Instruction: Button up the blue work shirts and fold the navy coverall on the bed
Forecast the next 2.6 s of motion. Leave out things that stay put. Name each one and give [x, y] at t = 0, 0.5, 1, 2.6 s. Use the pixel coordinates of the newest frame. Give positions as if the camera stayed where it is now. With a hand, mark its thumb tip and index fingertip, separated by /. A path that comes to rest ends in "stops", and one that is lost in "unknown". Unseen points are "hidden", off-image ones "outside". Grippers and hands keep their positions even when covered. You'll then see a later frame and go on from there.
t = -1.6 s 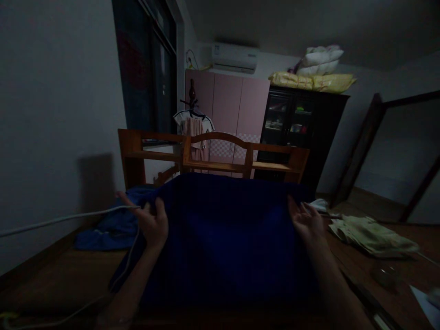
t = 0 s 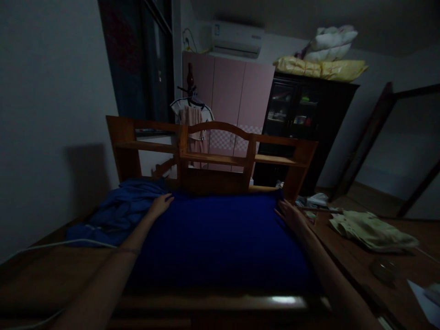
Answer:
navy coverall: [221, 240] [222, 248] [220, 254] [218, 253]
left hand: [174, 197]/[174, 194] [223, 198]/[223, 194] [208, 215]/[208, 206] [120, 289]/[138, 262]
right hand: [285, 205]/[283, 201] [237, 214]/[235, 201] [242, 220]/[241, 209] [313, 294]/[298, 277]

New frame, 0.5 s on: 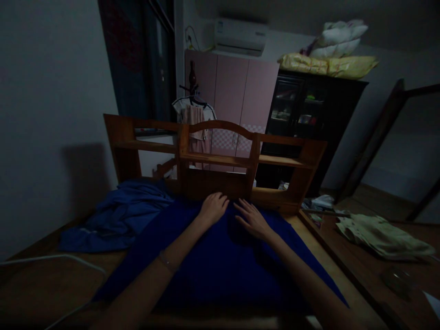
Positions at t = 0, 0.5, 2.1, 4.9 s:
navy coverall: [223, 255] [221, 261] [219, 261] [266, 291]
left hand: [225, 202]/[225, 197] [209, 219]/[209, 209] [112, 302]/[133, 271] unknown
right hand: [240, 219]/[237, 205] [245, 225]/[245, 213] [326, 315]/[309, 293] [423, 280]/[389, 254]

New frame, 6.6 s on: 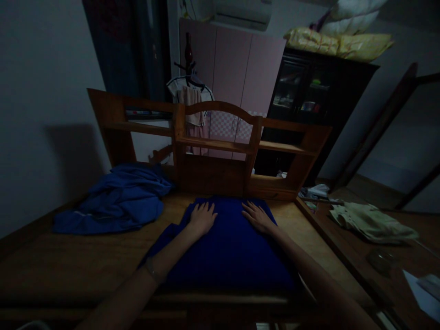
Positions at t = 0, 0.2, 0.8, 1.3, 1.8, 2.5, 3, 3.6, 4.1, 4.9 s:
left hand: [219, 212]/[215, 206] [231, 203]/[228, 199] [232, 208]/[231, 200] [239, 215]/[242, 207] [238, 212]/[239, 201] [237, 210]/[238, 199] [237, 213]/[238, 204] [236, 213]/[238, 204] [237, 226]/[235, 212] [183, 290]/[202, 263]
right hand: [245, 213]/[244, 204] [248, 211]/[247, 201] [252, 209]/[257, 200] [250, 209]/[250, 198] unknown

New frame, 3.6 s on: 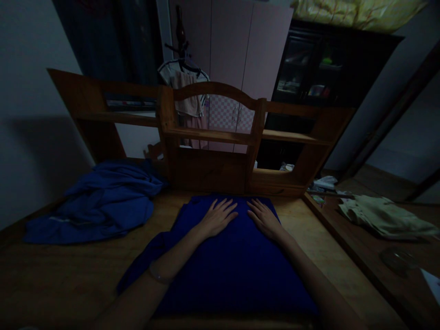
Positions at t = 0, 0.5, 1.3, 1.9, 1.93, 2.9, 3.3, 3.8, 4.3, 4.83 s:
navy coverall: [225, 258] [223, 250] [226, 249] [246, 235] [239, 234] [291, 250] [316, 257] [321, 253] [307, 216] [307, 216]
left hand: [236, 216]/[238, 204] [237, 232]/[234, 214] [170, 315]/[193, 282] [151, 216]/[164, 195] [155, 198]/[166, 178] [314, 186]/[318, 189] [338, 201]/[337, 189] [346, 302]/[333, 264] [226, 228]/[227, 210] [174, 194]/[177, 187]
right hand: [250, 213]/[248, 202] [240, 247]/[237, 222] [296, 313]/[276, 287] outside outside outside/[406, 307] outside [381, 275]/[380, 249] [320, 271]/[314, 250] [273, 207]/[275, 207]

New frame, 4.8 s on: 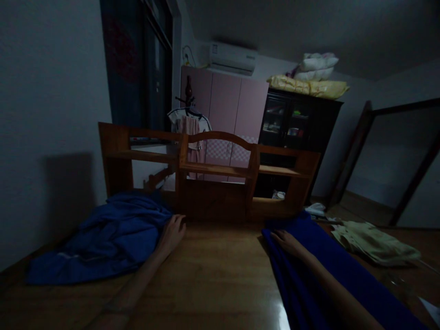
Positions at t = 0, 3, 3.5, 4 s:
blue work shirt: [110, 238] [112, 239] [119, 228] [125, 223]
left hand: [185, 224]/[187, 217] [163, 214]/[163, 229] [155, 214]/[159, 228] [157, 213]/[159, 230]
right hand: [274, 233]/[276, 234] [272, 226]/[272, 235] [275, 225]/[279, 233] [295, 216]/[295, 227]

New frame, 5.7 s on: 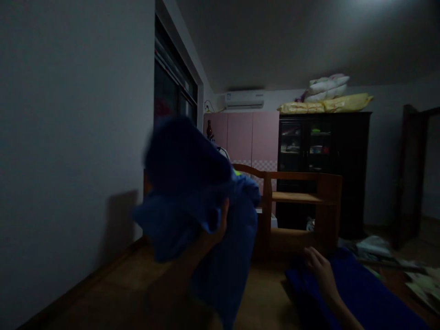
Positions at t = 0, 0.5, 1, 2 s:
blue work shirt: hidden [237, 289] [227, 288] [225, 293]

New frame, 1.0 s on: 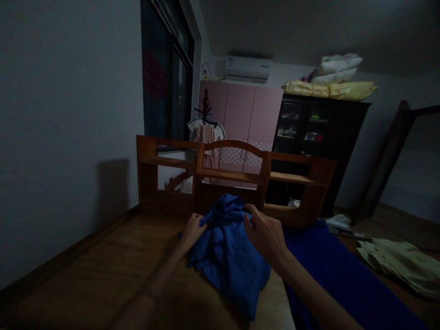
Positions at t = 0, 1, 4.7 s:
blue work shirt: [227, 249] [224, 253] [240, 320]
right hand: [250, 226]/[247, 217] [258, 195]/[255, 199] [333, 294]/[323, 293]

